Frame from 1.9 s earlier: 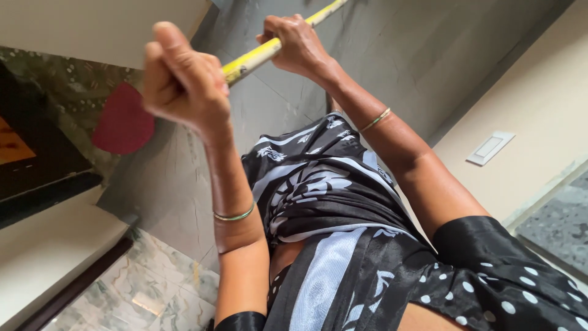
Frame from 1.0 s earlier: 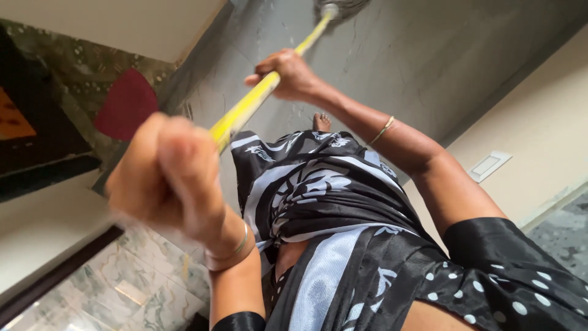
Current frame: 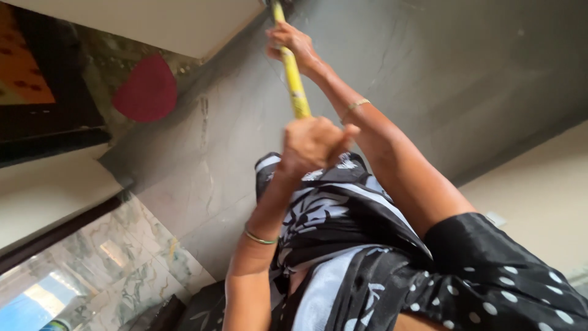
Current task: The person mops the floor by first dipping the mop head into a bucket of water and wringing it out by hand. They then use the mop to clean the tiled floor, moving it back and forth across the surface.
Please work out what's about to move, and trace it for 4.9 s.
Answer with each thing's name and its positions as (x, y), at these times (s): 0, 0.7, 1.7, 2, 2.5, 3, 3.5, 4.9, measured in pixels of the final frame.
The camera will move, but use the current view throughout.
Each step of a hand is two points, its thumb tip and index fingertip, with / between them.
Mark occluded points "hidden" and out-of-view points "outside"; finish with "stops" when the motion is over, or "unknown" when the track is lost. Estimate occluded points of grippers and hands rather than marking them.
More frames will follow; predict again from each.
string mop with yellow handle: (279, 17) (255, 78) (350, 118) (396, 181) (401, 165) (386, 163) (332, 208) (340, 284)
left hand: (352, 123)/(328, 143) (22, 163)/(64, 175) (277, 68)/(269, 86) (347, 125)/(331, 137) (360, 205)/(334, 196) (352, 217)/(328, 213) outside outside
right hand: (271, 53)/(272, 48) (198, 90)/(215, 83) (354, 96)/(354, 101) (380, 136)/(380, 149) (385, 122)/(385, 134) (375, 132)/(384, 142) (291, 159)/(308, 171) (312, 190)/(309, 206)

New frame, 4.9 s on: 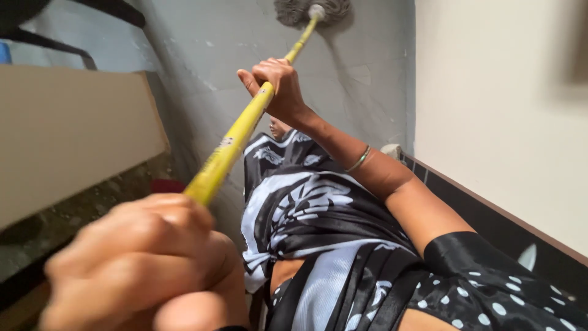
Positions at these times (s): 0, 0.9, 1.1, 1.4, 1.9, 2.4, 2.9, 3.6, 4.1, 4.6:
string mop with yellow handle: (291, 56) outside outside (312, 2) (308, 82) (356, 141) (418, 121) (365, 80) (247, 175) (176, 236)
left hand: (208, 285)/(196, 271) outside/(192, 13) outside/(206, 13) (165, 24)/(176, 63) (100, 118)/(122, 145) (140, 199)/(170, 206) (333, 233)/(331, 222) (354, 188)/(338, 206) (246, 315)/outside outside
right hand: (241, 73)/(265, 88) outside outside (286, 31)/(282, 26) (259, 100)/(264, 93) (296, 112)/(298, 109) (329, 95)/(329, 90) (329, 91)/(334, 84) (235, 170)/(239, 163) (185, 235)/(184, 228)

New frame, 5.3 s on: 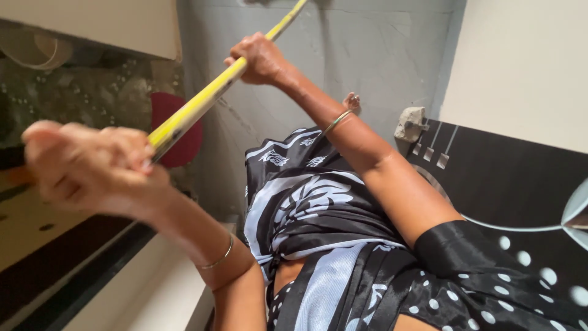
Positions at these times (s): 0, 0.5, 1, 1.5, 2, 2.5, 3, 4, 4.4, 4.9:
string mop with yellow handle: (273, 33) (399, 39) (367, 59) (213, 74) (194, 108) (315, 89) (432, 118) (392, 65) (407, 68) (371, 153)
left hand: (64, 136)/(87, 141) (286, 15)/(285, 55) (251, 70)/(255, 117) (186, 199)/(197, 221) (79, 315)/(116, 300) (163, 218)/(170, 215) (340, 160)/(334, 184) (440, 134)/(416, 144) (440, 131)/(419, 135) (387, 239)/(371, 251)
right hand: (229, 61)/(243, 64) (351, 38)/(359, 50) (318, 51)/(325, 63) (198, 95)/(212, 95) (178, 135)/(192, 132) (267, 108)/(274, 106) (365, 104)/(371, 108) (365, 50)/(377, 50) (374, 87)/(390, 77) (308, 167)/(328, 165)

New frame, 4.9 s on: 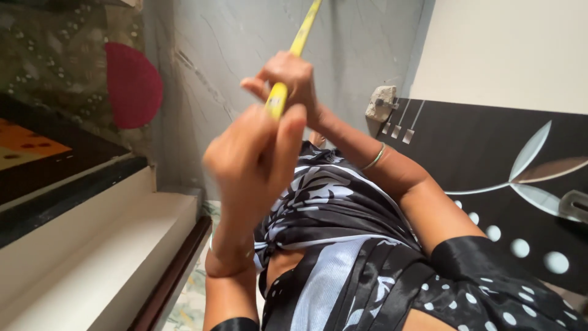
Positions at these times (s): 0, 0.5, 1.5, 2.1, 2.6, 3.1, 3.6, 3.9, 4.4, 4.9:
string mop with yellow handle: (299, 44) outside outside outside outside outside outside outside outside outside
left hand: (297, 116)/(281, 136) (351, 60)/(324, 75) (320, 7)/(275, 32) outside outside outside outside outside outside outside
right hand: (243, 84)/(266, 84) (270, 22)/(288, 37) outside outside outside outside outside outside outside outside

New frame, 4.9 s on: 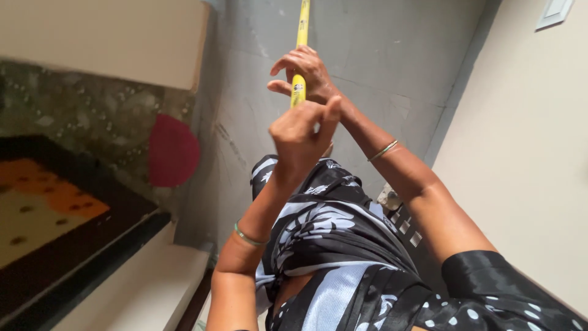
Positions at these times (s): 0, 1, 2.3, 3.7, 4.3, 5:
string mop with yellow handle: (302, 37) (218, 243) outside (255, 236) outside (197, 274)
left hand: (337, 103)/(324, 119) outside outside (287, 317)/outside outside outside
right hand: (268, 89)/(278, 74) (202, 224)/(209, 221) outside (241, 241)/(248, 222) outside (200, 255)/(210, 256)

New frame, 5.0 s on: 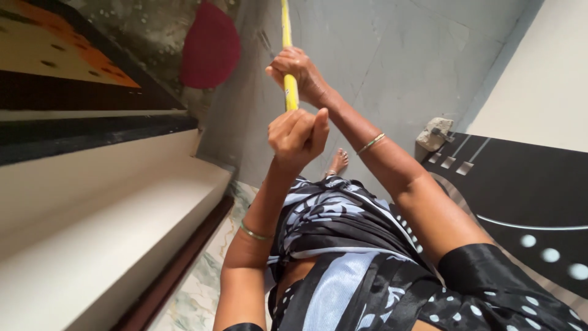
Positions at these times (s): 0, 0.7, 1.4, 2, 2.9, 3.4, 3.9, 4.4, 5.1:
string mop with yellow handle: (287, 39) (270, 52) (308, 198) (296, 144) (277, 115) (324, 246) (331, 161) (333, 46) (353, 152)
left hand: (323, 107)/(310, 130) (307, 123)/(291, 137) (399, 308)/(372, 311) (330, 237)/(321, 247) (245, 196)/(248, 204) outside (348, 305)/(316, 304) (345, 129)/(326, 131) (378, 283)/(346, 273)
right hand: (268, 70)/(280, 73) (266, 85)/(267, 70) (291, 212)/(302, 199) (271, 149)/(280, 151) (239, 134)/(255, 138) (259, 238)/(286, 236) (283, 169)/(306, 172) (310, 81)/(317, 67) (305, 150)/(326, 158)

